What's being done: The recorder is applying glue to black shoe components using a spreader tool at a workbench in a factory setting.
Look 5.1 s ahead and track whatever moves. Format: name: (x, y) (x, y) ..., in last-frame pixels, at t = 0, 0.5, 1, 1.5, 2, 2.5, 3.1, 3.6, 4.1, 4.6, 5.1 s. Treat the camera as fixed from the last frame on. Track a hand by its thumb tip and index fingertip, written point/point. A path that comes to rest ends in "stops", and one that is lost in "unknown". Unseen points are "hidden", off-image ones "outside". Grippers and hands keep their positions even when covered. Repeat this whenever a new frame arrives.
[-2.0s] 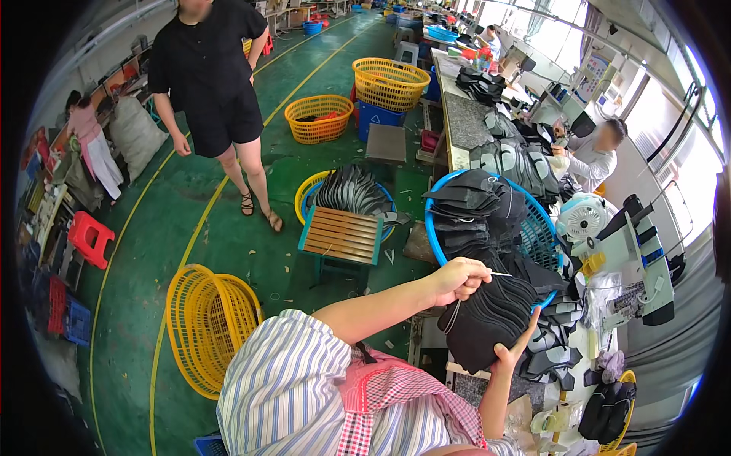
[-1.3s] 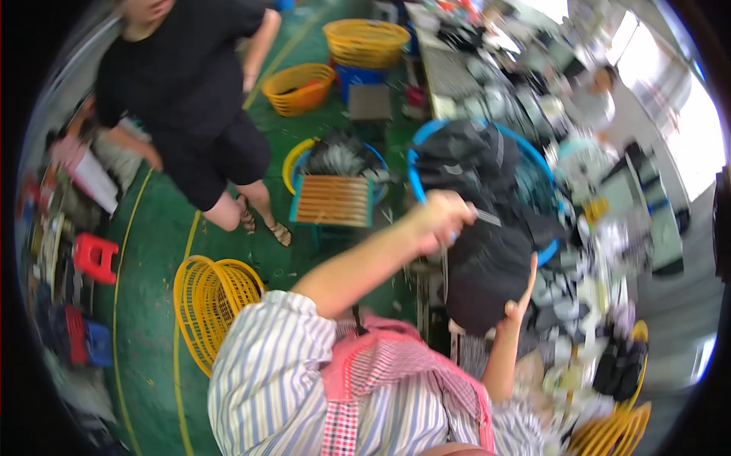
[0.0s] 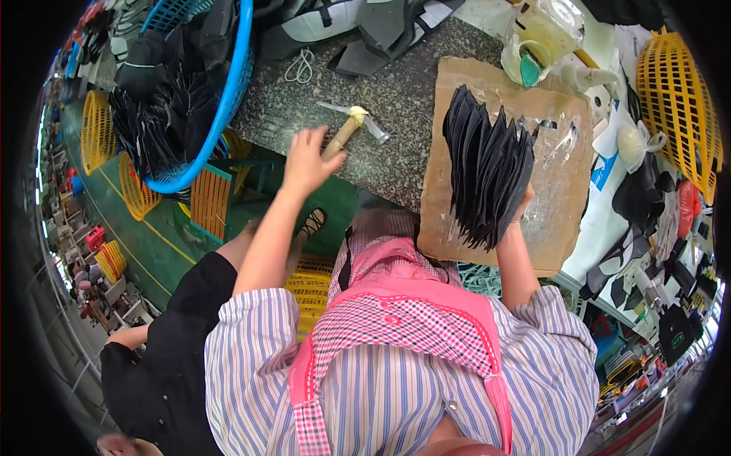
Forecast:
stack of black shoe pieces: (488, 169) (505, 249) (505, 311) (546, 264) (455, 148) (381, 119) (388, 111) (380, 116) stops
wooden-handled hammer: (345, 132) (501, 133) (598, 176) (599, 196) stops
brown cardboard sheet: (508, 169) (508, 169) (508, 169) (487, 156) (464, 150) stops
green glue spreader: (529, 71) (529, 71) (529, 71) (529, 71) (529, 71) (529, 71) (527, 73) (551, 66) (490, 56) (418, 68) (501, 82)
left hand: (338, 149)/(325, 131) (480, 161)/(478, 137) (595, 198)/(588, 185) (427, 251)/(463, 230) (375, 135)/(386, 95) (373, 99)/(355, 55) (382, 146)/(376, 110) (308, 97)/(320, 98) (378, 143)/(372, 125) (397, 145)/(394, 129) (393, 136)/(389, 128)
right hand: (531, 182)/(498, 150) (540, 269)/(523, 231) (518, 330)/(527, 301) (550, 282)/(545, 251) (513, 179)/(486, 135) (417, 162)/(453, 125) (520, 81)/(530, 64) (559, 68)/(560, 62) (514, 45)/(507, 45) (414, 57)/(422, 58) (511, 69)/(512, 70)

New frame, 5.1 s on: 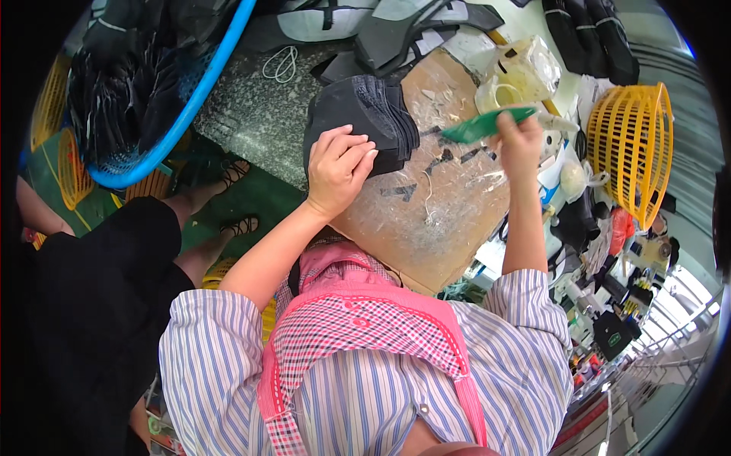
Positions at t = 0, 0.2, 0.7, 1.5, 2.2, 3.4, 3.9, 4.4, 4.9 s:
green glue spreader: (488, 124) (439, 120) (490, 133) (470, 149) (477, 91) (454, 154) (539, 132) (458, 92) (445, 98)
black shoe piece: hidden hidden hidden (352, 123) (354, 130) (356, 135) (317, 13) (252, 118) (252, 118)
left hand: (373, 156)/(372, 147) (374, 156)/(376, 146) (362, 134)/(359, 135) (345, 173)/(343, 153) (347, 109)/(345, 105) (337, 130)/(325, 118) (274, 55)/(299, 20) (297, 155)/(304, 130) (363, 170)/(365, 152)
right hand: (499, 114)/(499, 115) (466, 108)/(464, 110) (490, 128)/(490, 131) (476, 125)/(468, 122) (498, 80)/(495, 80) (455, 143)/(467, 144) (550, 125)/(544, 133) (470, 83)/(467, 84) (433, 102)/(437, 100)

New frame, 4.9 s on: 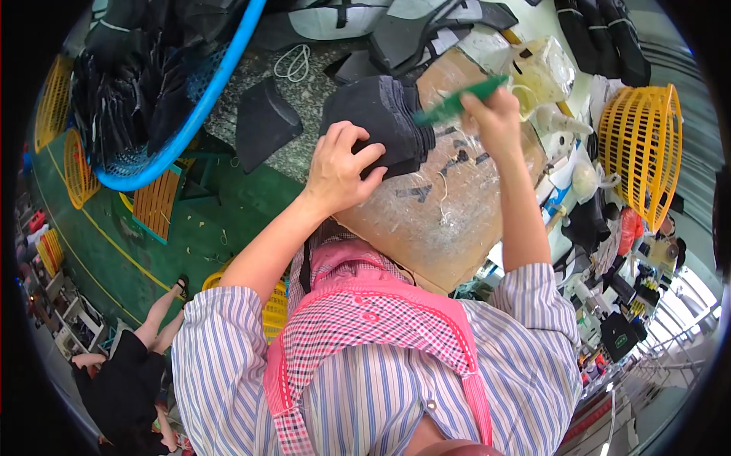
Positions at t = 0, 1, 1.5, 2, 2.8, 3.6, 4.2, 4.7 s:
green glue spreader: (461, 100) (441, 89) (439, 109) (400, 65) (528, 108) (439, 98) (462, 146) (446, 135)
black shoe piece: (365, 125) (371, 132) (371, 129) (284, 120) (284, 120) (284, 120) (284, 120) hidden
black shoe piece: hidden hidden hidden (371, 136) (350, 126) (376, 133) (374, 154) (302, 134)
left hand: (378, 172)/(380, 154) (360, 110)/(350, 98) (359, 130)/(348, 114) (347, 155)/(356, 132) (315, 100)/(318, 102) (366, 122)/(359, 96) (349, 145)/(345, 131) (375, 167)/(377, 142)
right hand: (449, 104)/(453, 102) (443, 77)/(451, 81) (434, 104)/(448, 107) (401, 81)/(401, 77) (541, 112)/(539, 114) (445, 91)/(445, 91) (467, 141)/(467, 141) (450, 137)/(447, 129)

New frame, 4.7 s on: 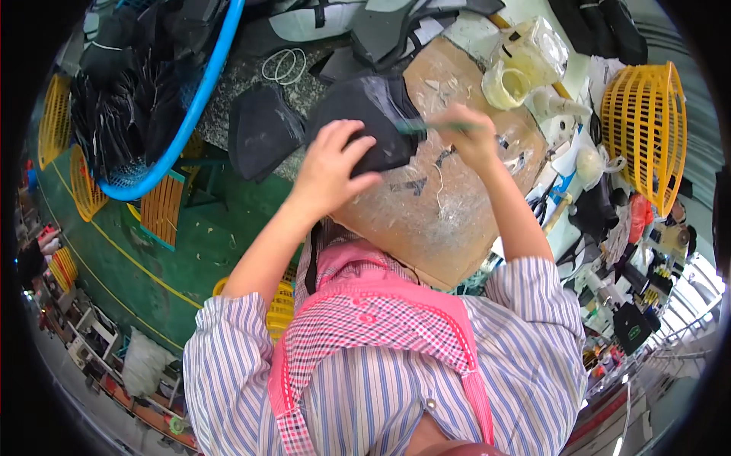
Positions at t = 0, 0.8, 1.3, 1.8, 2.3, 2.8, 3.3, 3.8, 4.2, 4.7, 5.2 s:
green glue spreader: (434, 125) (516, 101) (403, 69) (474, 137) (440, 143) (550, 108) (411, 82) (444, 93) (446, 116) (527, 95) (405, 64)
black shoe piece: (355, 125) (298, 53) (362, 131) (255, 85) (263, 130) (263, 130) (263, 130) (263, 130) (263, 130) (263, 130) hidden
black shoe piece: hidden (356, 131) (356, 131) (356, 131) (356, 131) (329, 111) (363, 129) (363, 125) (366, 124) (259, 75) (270, 128)
left hand: (364, 162)/(363, 137) (261, 68)/(264, 62) (350, 125)/(343, 109) (242, 120)/(228, 115) (370, 177)/(372, 153) (261, 99)/(265, 98) (342, 96)/(337, 100) (336, 97)/(334, 100) (336, 95)/(334, 99) (251, 132)/(248, 110) (376, 169)/(373, 140)
right hand: (438, 127)/(434, 119) (529, 99)/(524, 99) (405, 79)/(406, 78) (471, 133)/(469, 129) (441, 143)/(434, 134) (552, 102)/(548, 107) (418, 77)/(417, 76) (444, 100)/(439, 96) (440, 127)/(440, 119) (543, 92)/(542, 99) (402, 76)/(405, 72)

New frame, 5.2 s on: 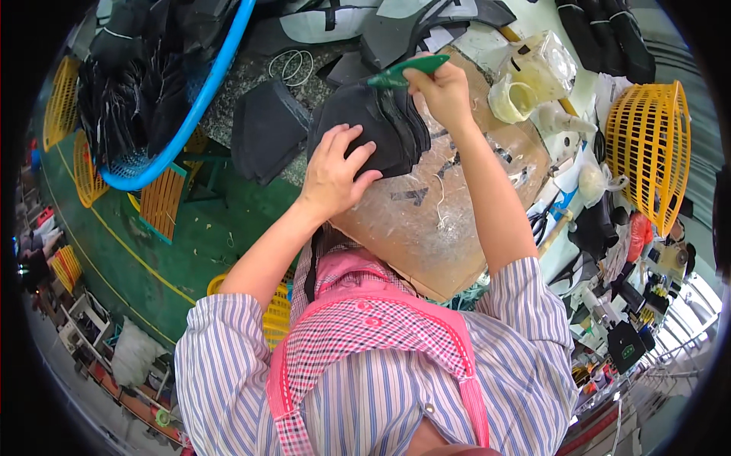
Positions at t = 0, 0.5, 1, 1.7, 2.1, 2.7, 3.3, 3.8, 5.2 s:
green glue spreader: (408, 72) (422, 130) (559, 108) (403, 180) (437, 97) (409, 134) (551, 126) (384, 68) (541, 111)
black shoe piece: (356, 130) (356, 130) (315, 123) (244, 73) (342, 136) (351, 136) (229, 129) (262, 130) (262, 130)
black shoe piece: hidden hidden hidden (350, 141) (350, 141) (350, 141) (350, 141) (350, 141) (295, 105)
left hand: (375, 177)/(373, 148) (372, 175)/(374, 152) (276, 98)/(290, 102) (212, 76)/(225, 60) (329, 94)/(340, 110) (341, 125)/(347, 113) (248, 150)/(236, 136) (367, 181)/(363, 155) (210, 104)/(203, 97)
right hand: (405, 85)/(407, 80) (430, 136)/(428, 132) (560, 105)/(555, 108) (404, 181)/(397, 165) (435, 93)/(433, 97) (418, 142)/(412, 132) (556, 118)/(552, 125) (378, 74)/(385, 71) (545, 111)/(543, 115)

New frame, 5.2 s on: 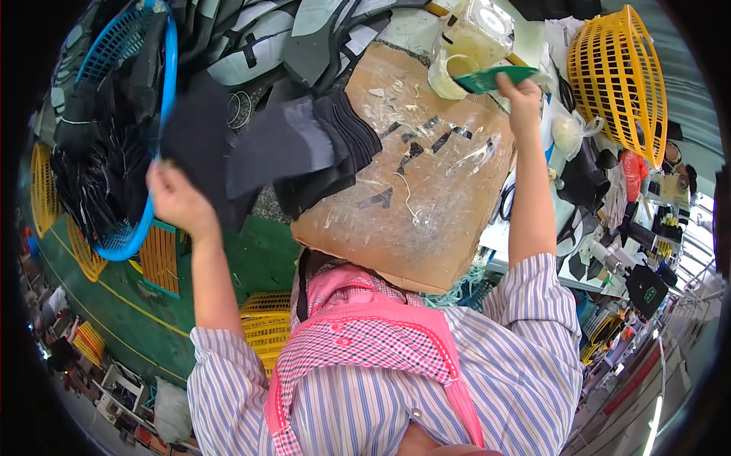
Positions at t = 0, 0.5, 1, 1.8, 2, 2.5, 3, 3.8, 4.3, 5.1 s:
green glue spreader: (495, 79) (410, 99) (400, 100) (416, 159) (386, 180) (358, 179) (373, 175) (351, 114) (410, 174) (347, 91)
black shoe piece: (246, 142) (302, 151) (317, 148) (299, 146) (300, 147) (293, 145) (235, 141) (228, 173) stops
left hand: (169, 164)/(162, 158) (284, 130)/(294, 132) (304, 153)/(300, 118) (345, 171)/(339, 163) (334, 161)/(332, 162) (319, 147)/(324, 155) (198, 158)/(203, 159) (350, 190)/(344, 172) (344, 185)/(341, 171) (344, 188)/(343, 172)
right hand: (498, 77)/(498, 82) (412, 99)/(408, 98) (396, 110)/(390, 107) (407, 167)/(402, 162) (381, 183)/(369, 172) (358, 177)/(359, 174) (371, 172)/(368, 166) (357, 118)/(355, 107) (420, 162)/(418, 152) (348, 96)/(349, 88)

